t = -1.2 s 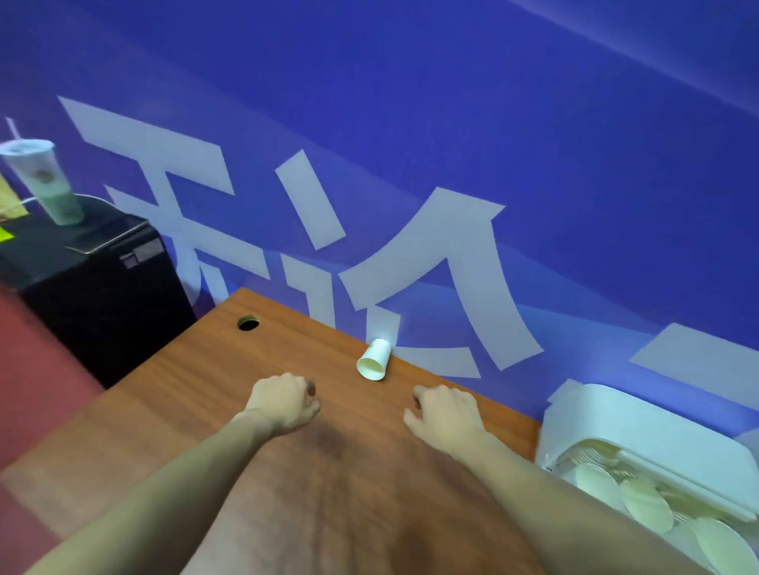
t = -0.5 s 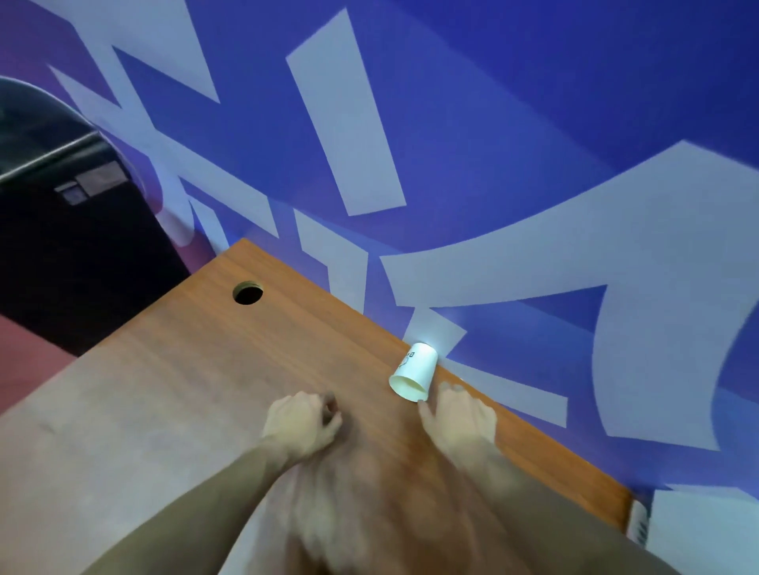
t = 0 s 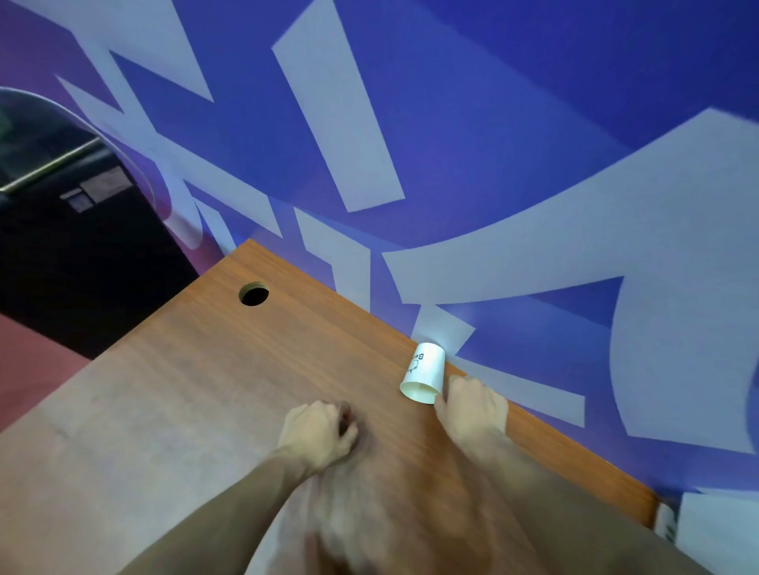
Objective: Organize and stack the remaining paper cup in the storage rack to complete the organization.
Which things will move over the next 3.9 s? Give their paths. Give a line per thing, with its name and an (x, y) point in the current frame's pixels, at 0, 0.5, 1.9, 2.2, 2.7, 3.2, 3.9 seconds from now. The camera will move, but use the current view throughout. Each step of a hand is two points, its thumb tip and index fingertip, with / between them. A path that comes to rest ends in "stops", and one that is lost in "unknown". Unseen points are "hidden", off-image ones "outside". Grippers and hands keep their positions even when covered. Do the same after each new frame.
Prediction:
white paper cup: (423, 373) (424, 378) outside outside outside outside outside
left hand: (356, 420)/(341, 415) (357, 424)/(338, 422) outside outside outside outside outside
right hand: (443, 385)/(450, 390) (454, 384)/(452, 390) outside outside outside outside outside

